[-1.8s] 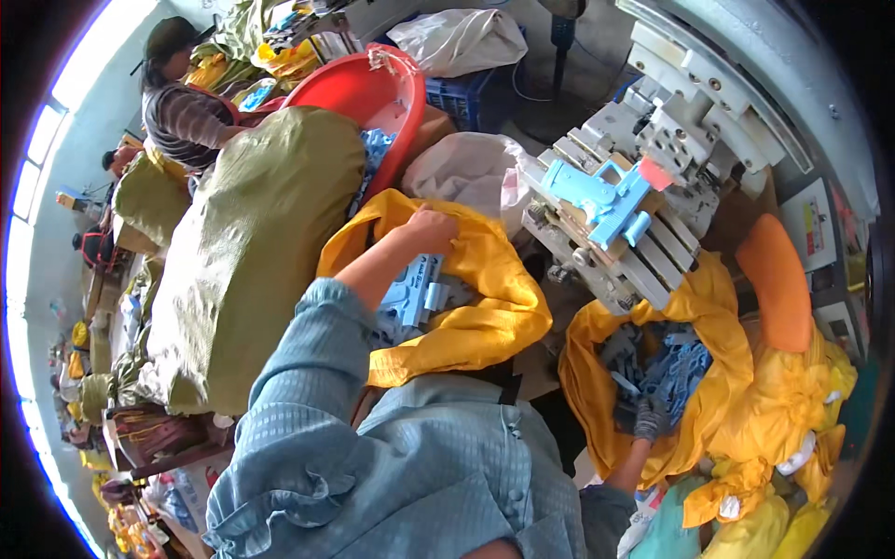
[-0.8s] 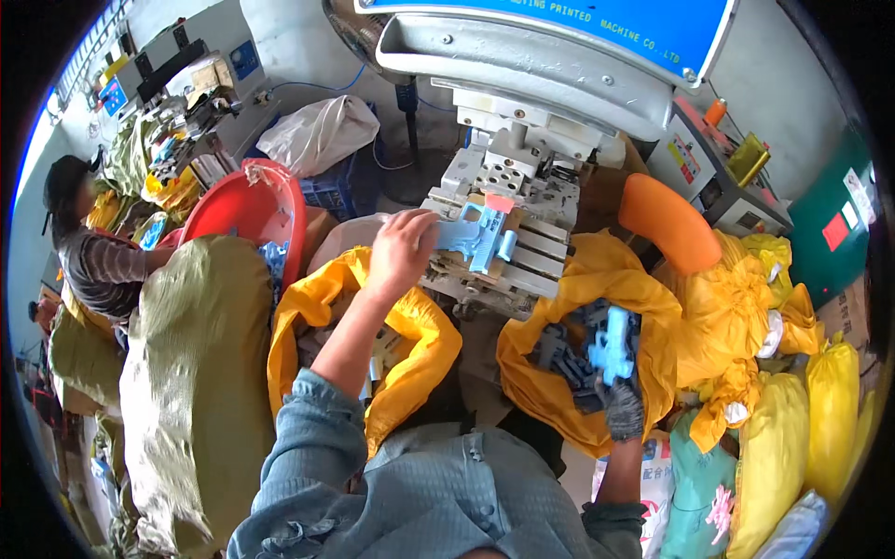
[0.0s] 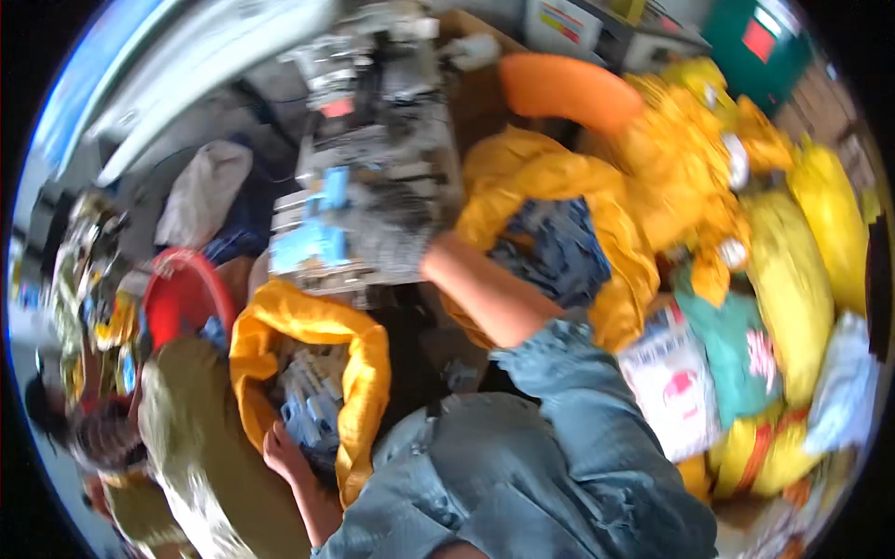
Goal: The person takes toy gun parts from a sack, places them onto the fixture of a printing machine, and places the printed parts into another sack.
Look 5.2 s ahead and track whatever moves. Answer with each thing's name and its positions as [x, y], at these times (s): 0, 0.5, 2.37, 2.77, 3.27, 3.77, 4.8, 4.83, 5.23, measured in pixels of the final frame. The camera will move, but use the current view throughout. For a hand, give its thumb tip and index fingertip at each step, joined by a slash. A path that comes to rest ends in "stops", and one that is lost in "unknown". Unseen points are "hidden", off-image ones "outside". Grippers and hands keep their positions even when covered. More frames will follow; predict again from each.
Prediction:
light blue toy gun part: [316, 235] [283, 252] [359, 217] [284, 272] [311, 397] hidden hidden hidden hidden
light blue toy gun part: hidden hidden [571, 244] [371, 196] [327, 230] stops
light blue toy gun part: hidden hidden hidden hidden hidden hidden [498, 325] [499, 321] [478, 316]
left hand: [277, 425]/[283, 429] [273, 405]/[274, 406] [309, 232]/[303, 222] [243, 287]/[247, 296] [262, 401]/[263, 400] [278, 369]/[276, 369] [302, 372]/[305, 369] [319, 371]/[325, 368] [478, 334]/[490, 327]
right hand: [325, 222]/[324, 208] [511, 287]/[514, 272] [581, 273]/[575, 253] [419, 222]/[411, 191] [389, 283]/[382, 260] [576, 276]/[597, 264] [518, 352]/[525, 331] [518, 349]/[525, 328] [517, 356]/[509, 325]

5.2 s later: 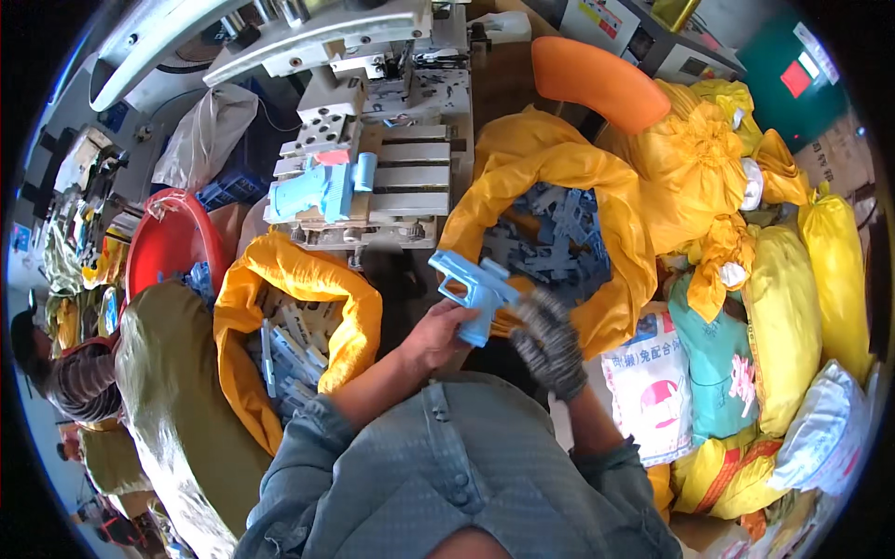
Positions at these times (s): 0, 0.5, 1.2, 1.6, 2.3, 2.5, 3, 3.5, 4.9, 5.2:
light blue toy gun part: [323, 186] [323, 186] [245, 292] [289, 345] hidden hidden hidden hidden hidden hidden
light blue toy gun part: [475, 291] [435, 303] [339, 180] [328, 178] [328, 178] [328, 178] [328, 178] [348, 173] [263, 322] [269, 333]
light blue toy gun part: hidden hidden hidden hidden [548, 253] [508, 292] [512, 288] [580, 217] [324, 171] [326, 171]
left hand: [473, 309]/[485, 304] [376, 291]/[382, 266] [209, 304]/[226, 304] [237, 348]/[249, 349] [281, 314]/[286, 314] [300, 312]/[303, 311] [305, 312]/[306, 311] [324, 166]/[313, 160] [224, 339]/[228, 331] [229, 345]/[234, 338]
right hand: [510, 338]/[508, 305] [489, 324]/[472, 285] [381, 188]/[367, 164] [424, 263]/[421, 239] [548, 272]/[555, 270] [524, 301]/[526, 288] [524, 295]/[531, 287] [596, 248]/[588, 227] [389, 177]/[356, 155] [385, 180]/[360, 148]

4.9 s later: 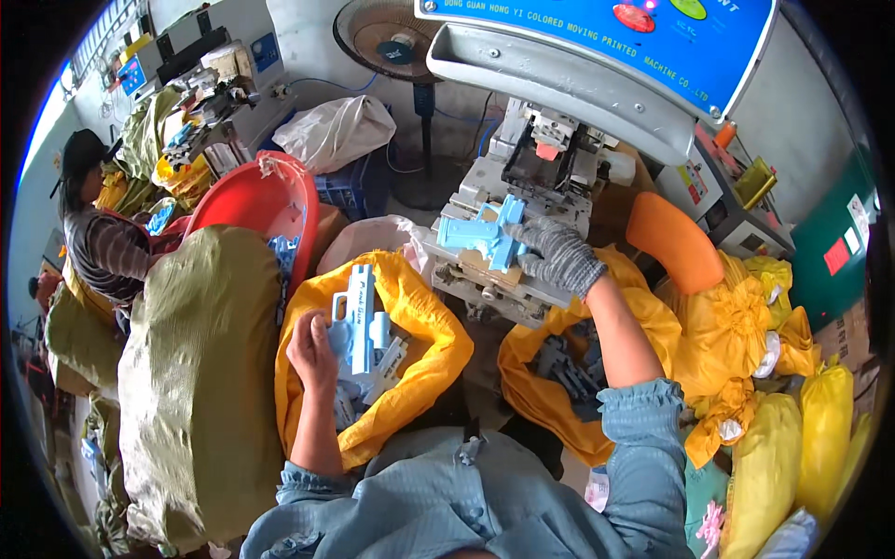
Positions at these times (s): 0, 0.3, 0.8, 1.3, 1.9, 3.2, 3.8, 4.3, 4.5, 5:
light blue toy gun part: [357, 323] [352, 335] [343, 356] hidden hidden hidden hidden hidden hidden hidden
light blue toy gun part: [485, 233] [487, 234] [483, 243] [483, 243] [483, 243] [428, 196] [355, 352] hidden hidden hidden
light blue toy gun part: hidden hidden hidden hidden [594, 337] [541, 225] [491, 243] stops
left hand: [318, 316]/[322, 312] [315, 324]/[320, 322] [301, 340]/[302, 336] [398, 351]/[400, 350] [473, 367]/[477, 363] [391, 187]/[397, 193] [312, 334]/[314, 333] [381, 331]/[382, 331] [381, 330]/[380, 332] [413, 299]/[413, 293]
right hand: [522, 261]/[505, 232] [519, 262]/[510, 229] [535, 344]/[540, 319] [593, 344]/[602, 340] [608, 329]/[614, 324] [564, 266]/[570, 241] [524, 320]/[524, 301] [584, 359]/[590, 352] [589, 360]/[595, 355] [552, 406]/[562, 401]

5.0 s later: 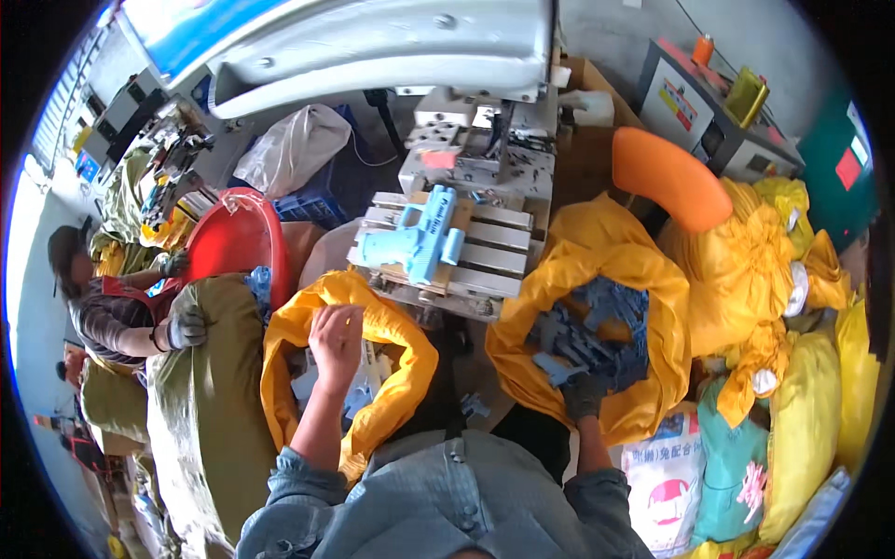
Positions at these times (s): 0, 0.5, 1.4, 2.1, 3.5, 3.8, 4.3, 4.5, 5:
light blue toy gun part: [417, 239] [375, 216] [356, 356] hidden hidden hidden hidden hidden hidden
light blue toy gun part: [558, 369] [555, 236] [399, 238] [399, 238] [433, 228] [350, 247] [348, 359] hidden hidden
light blue toy gun part: hidden hidden hidden [576, 352] [528, 219] [423, 207] [404, 221] [412, 231] [416, 237]
left hand: [358, 314]/[357, 308] [339, 211]/[341, 212] [336, 338]/[338, 337] [502, 389]/[523, 363] [389, 217]/[386, 215] [292, 253]/[311, 251] [320, 361]/[318, 361] stops
right hand: [561, 383]/[572, 376] [577, 280]/[582, 251] [580, 337]/[579, 332] [550, 382]/[560, 371] [559, 275]/[568, 237] [477, 233]/[469, 198] [455, 231]/[436, 207] [467, 252]/[445, 222] [478, 309]/[479, 268]

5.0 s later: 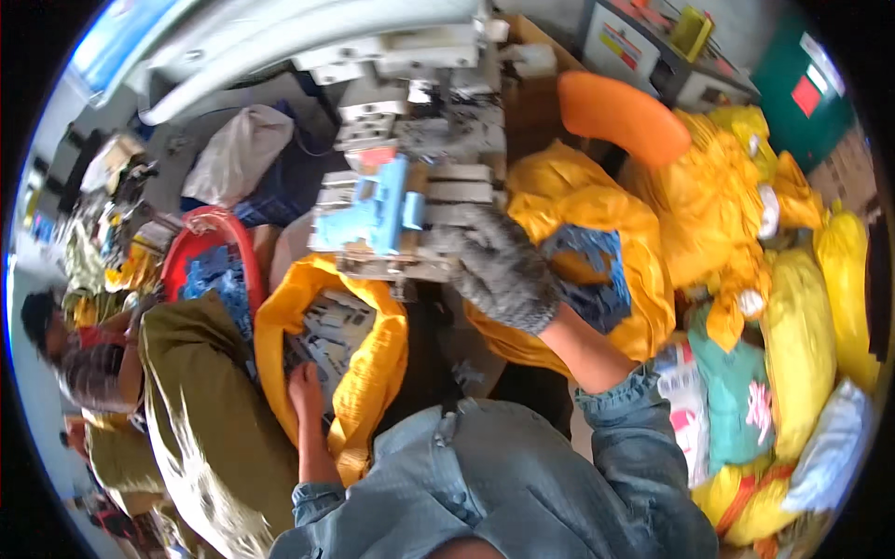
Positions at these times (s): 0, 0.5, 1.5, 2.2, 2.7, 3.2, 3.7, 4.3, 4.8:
light blue toy gun part: [373, 214] [373, 214] [373, 214] [373, 214] [369, 196] [323, 354] [321, 347] [330, 354] [330, 354]
light blue toy gun part: hidden hidden hidden hidden [600, 232] [384, 204] [503, 344] [388, 276] [375, 211]
left hand: [311, 363]/[310, 365] [299, 370]/[294, 372] [333, 365]/[333, 363] [327, 328]/[323, 323] [332, 189]/[330, 193] [298, 350]/[301, 355] [315, 360]/[315, 359] [396, 356]/[402, 351] [368, 317]/[362, 304]
right hand: [454, 275]/[447, 233] [539, 282]/[542, 263] [518, 276]/[522, 264] [529, 280]/[528, 266] [616, 266]/[609, 244] [424, 212]/[412, 194] [544, 381]/[539, 328] [422, 266]/[407, 221] [421, 224]/[408, 197]

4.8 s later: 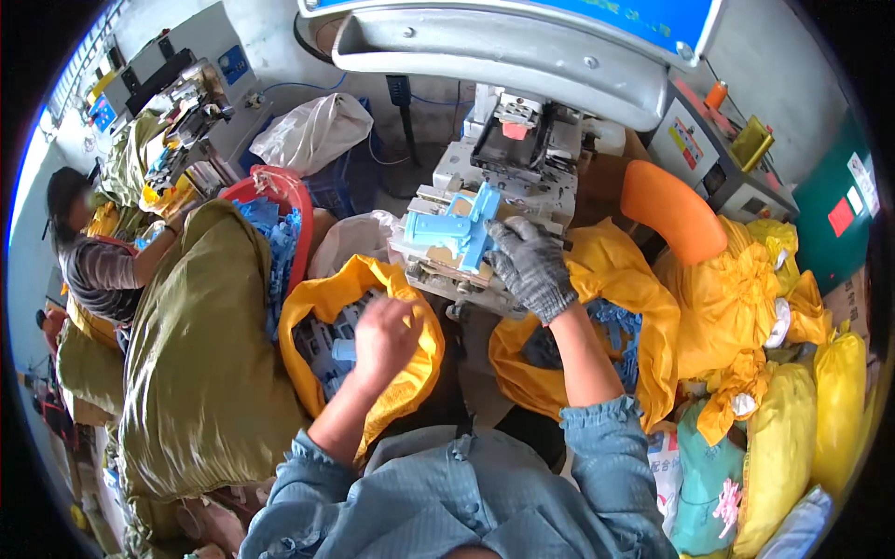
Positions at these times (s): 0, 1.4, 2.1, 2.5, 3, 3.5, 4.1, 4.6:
light blue toy gun part: [459, 228] [455, 232] [455, 232] [472, 232] [349, 276] [351, 343] hidden hidden
light blue toy gun part: hidden [541, 359] [515, 367] [598, 282] [461, 217] [458, 228] [449, 229] [449, 229]
left hand: [420, 318]/[416, 305] [527, 368]/[531, 343] [418, 271]/[421, 262] [445, 214]/[442, 214] [326, 272]/[333, 278] [317, 328]/[311, 328] [326, 332]/[322, 332] [357, 323]/[352, 322]
right hand: [492, 251]/[488, 226] [548, 395]/[554, 378] [546, 396]/[541, 366] [610, 325]/[602, 301] [497, 242]/[488, 220] [482, 244]/[482, 225] [579, 353]/[582, 348] [583, 357]/[585, 347]

